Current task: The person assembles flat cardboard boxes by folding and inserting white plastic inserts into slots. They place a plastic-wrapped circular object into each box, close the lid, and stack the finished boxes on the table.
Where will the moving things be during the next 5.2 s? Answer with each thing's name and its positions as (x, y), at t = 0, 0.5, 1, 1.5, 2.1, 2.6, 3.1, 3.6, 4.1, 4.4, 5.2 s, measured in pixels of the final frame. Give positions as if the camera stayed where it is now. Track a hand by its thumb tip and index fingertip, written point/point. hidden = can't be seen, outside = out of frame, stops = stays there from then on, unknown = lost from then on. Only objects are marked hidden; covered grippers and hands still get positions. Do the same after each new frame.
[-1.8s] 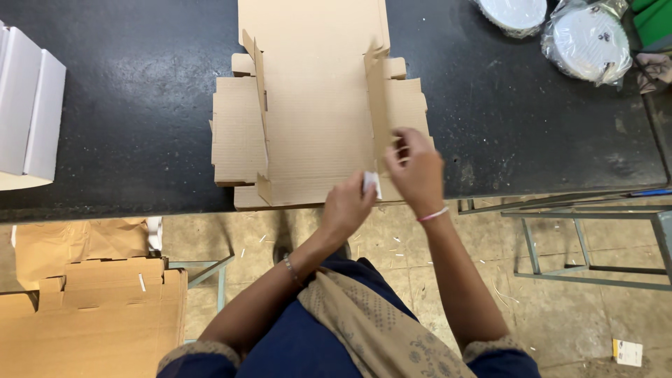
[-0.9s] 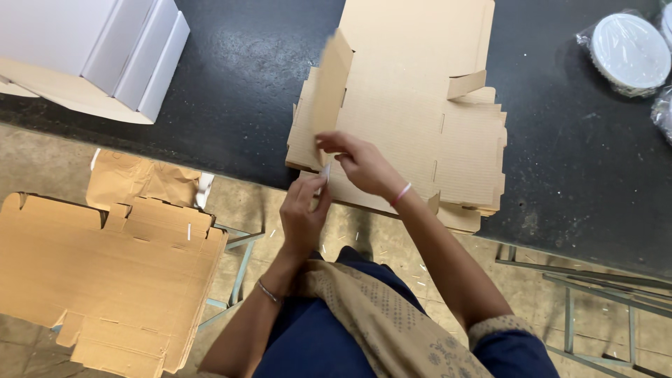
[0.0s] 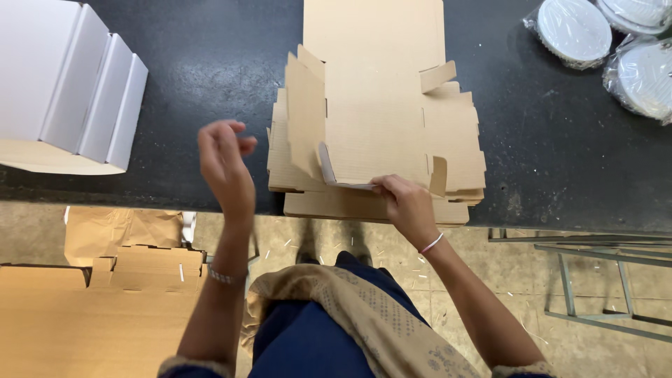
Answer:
white and brown cardboard mailer box: (375, 126) (375, 122) (374, 120) (376, 128) (384, 143) (382, 147) (385, 144) (387, 146) (389, 139) (388, 129) (382, 108)
left hand: (224, 134)/(237, 133) (315, 77)/(313, 70) (304, 72)/(316, 69) (300, 55)/(320, 60) (326, 84)/(337, 99) (313, 78)/(331, 94) (312, 88)/(328, 108) (316, 84)/(336, 107) (307, 95)/(333, 113) (318, 83)/(315, 76) (333, 105)/(311, 75)
right hand: (384, 189)/(374, 185) (359, 206)/(337, 178) (353, 203)/(329, 178) (356, 196)/(328, 164) (358, 227)/(332, 198) (361, 233)/(336, 201) (362, 249)/(338, 213) (395, 132)/(376, 113) (397, 224)/(380, 214) (391, 201)/(375, 189) (398, 179)/(370, 166)

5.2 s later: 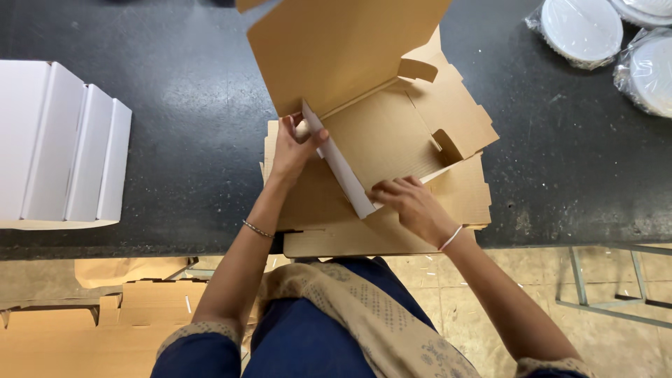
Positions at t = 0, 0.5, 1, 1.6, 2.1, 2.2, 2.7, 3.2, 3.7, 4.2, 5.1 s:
white and brown cardboard mailer box: (378, 131) (383, 131) (382, 129) (386, 126) (393, 126) (393, 138) (363, 114) (353, 115) (346, 107) stops
left hand: (327, 131)/(301, 99) (331, 128)/(303, 108) (329, 128)/(309, 111) (367, 185)/(363, 157) (353, 175)/(348, 169) (332, 144)/(337, 145) (328, 160)/(320, 125) (336, 153)/(339, 144) (358, 182)/(343, 161) (361, 210)/(351, 157) (353, 176)/(359, 142)
right hand: (400, 204)/(369, 193) (394, 198)/(394, 192) (349, 216)/(375, 191) (383, 191)/(386, 186) (362, 191)/(373, 186) (350, 197)/(358, 182) (400, 215)/(407, 184) (420, 152)/(407, 139) (400, 144)/(392, 141) (418, 211)/(395, 143) (427, 150)/(400, 143)

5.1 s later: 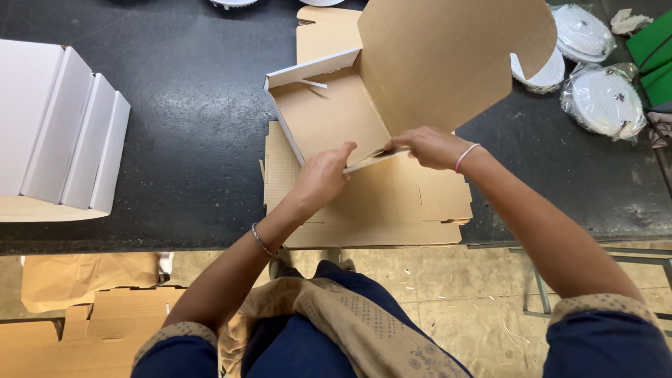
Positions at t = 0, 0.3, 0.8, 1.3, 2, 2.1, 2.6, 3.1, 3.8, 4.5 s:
white and brown cardboard mailer box: (341, 113) (335, 109) (332, 109) (331, 115) (367, 123) (381, 142) (388, 153) (377, 148) (358, 152) (343, 160)
small white cardboard scrap: (314, 84) (314, 84) (314, 84) (314, 84) (314, 84) (314, 84) (400, 179) (462, 181) (523, 183) (523, 183)
left hand: (345, 176)/(352, 145) (340, 162)/(339, 129) (352, 172)/(340, 157) (354, 160)/(349, 163) (340, 169)/(342, 172) (363, 206)/(370, 203) (373, 219)/(383, 216) (372, 231)/(378, 216) (372, 222)/(390, 210) (369, 225)/(386, 213)
right hand: (413, 154)/(388, 148) (396, 133)/(384, 131) (383, 161)/(371, 139) (368, 163)/(373, 154) (423, 133)/(413, 137) (428, 141)/(417, 134) (426, 182)/(429, 181) (462, 148)/(437, 151) (426, 140)/(422, 149) (519, 118)/(521, 118)

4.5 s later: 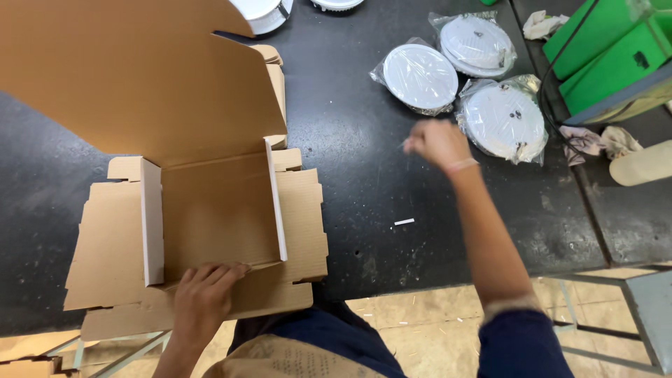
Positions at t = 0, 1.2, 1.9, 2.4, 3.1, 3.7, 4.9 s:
white and brown cardboard mailer box: (215, 205) (231, 176) (257, 178) (259, 175) (225, 202) (222, 202) (228, 212)
plastic-wrapped round white light: (419, 77) (213, 196) (202, 222) (202, 222) (202, 222) (202, 222) hidden
left hand: (226, 283)/(244, 268) (138, 227)/(122, 214) (180, 167)/(192, 168) (138, 165)/(138, 169) (78, 331)/(76, 327) (38, 246)/outside (138, 234)/(162, 224)
right hand: (406, 144)/(412, 143) (282, 164)/(276, 163) (313, 200)/(323, 197) (318, 198)/(325, 196) (303, 211)/(307, 211) (443, 266)/(422, 252) (297, 212)/(286, 199)

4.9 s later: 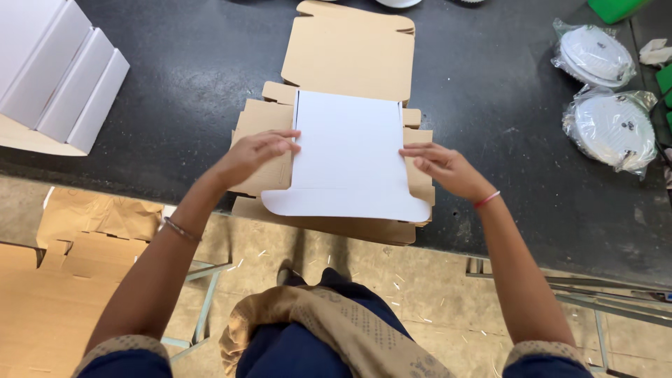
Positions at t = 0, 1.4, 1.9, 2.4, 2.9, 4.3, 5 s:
white and brown cardboard mailer box: (348, 152) (353, 84) (355, 77) (353, 79) (355, 74) (350, 74) (327, 156)
left hand: (287, 147)/(297, 147) (293, 38)/(289, 24) outside (300, 13)/(301, 9) outside (286, 62)/(296, 47) (242, 231)/(243, 214)
right hand: (415, 163)/(402, 152) (442, 71)/(440, 51) (439, 40)/(445, 26) (432, 56)/(438, 46) (429, 59)/(438, 51) (422, 83)/(423, 56) (382, 155)/(373, 138)

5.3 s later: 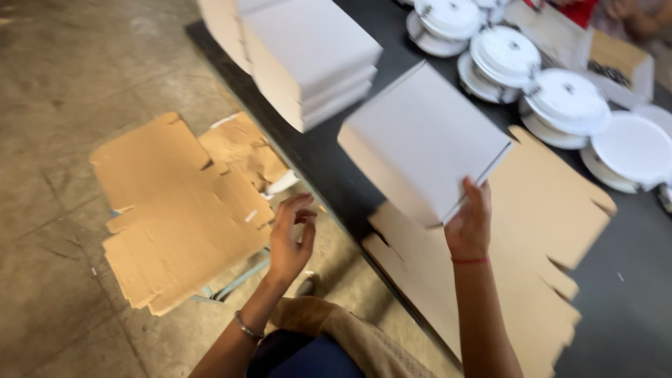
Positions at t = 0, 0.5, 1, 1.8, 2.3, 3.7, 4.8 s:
white and brown cardboard mailer box: (425, 142) (319, 28) (311, 16) (348, 47) stops
flat die-cut cardboard box blank: (509, 242) (509, 242) (509, 242) (509, 242) (469, 250) (480, 249) (471, 250)
left hand: (309, 218)/(310, 198) (356, 115)/(328, 63) (330, 91)/(300, 32) (343, 162)/(328, 132) (379, 214)/(368, 196) (399, 249)/(418, 228) (460, 205)/(459, 186)
right hand: (471, 181)/(471, 164) (395, 74)/(410, 82) (379, 52)/(395, 44) (447, 263)/(477, 253) (509, 366)/(538, 373) (509, 364)/(536, 353) (523, 281)/(539, 282)

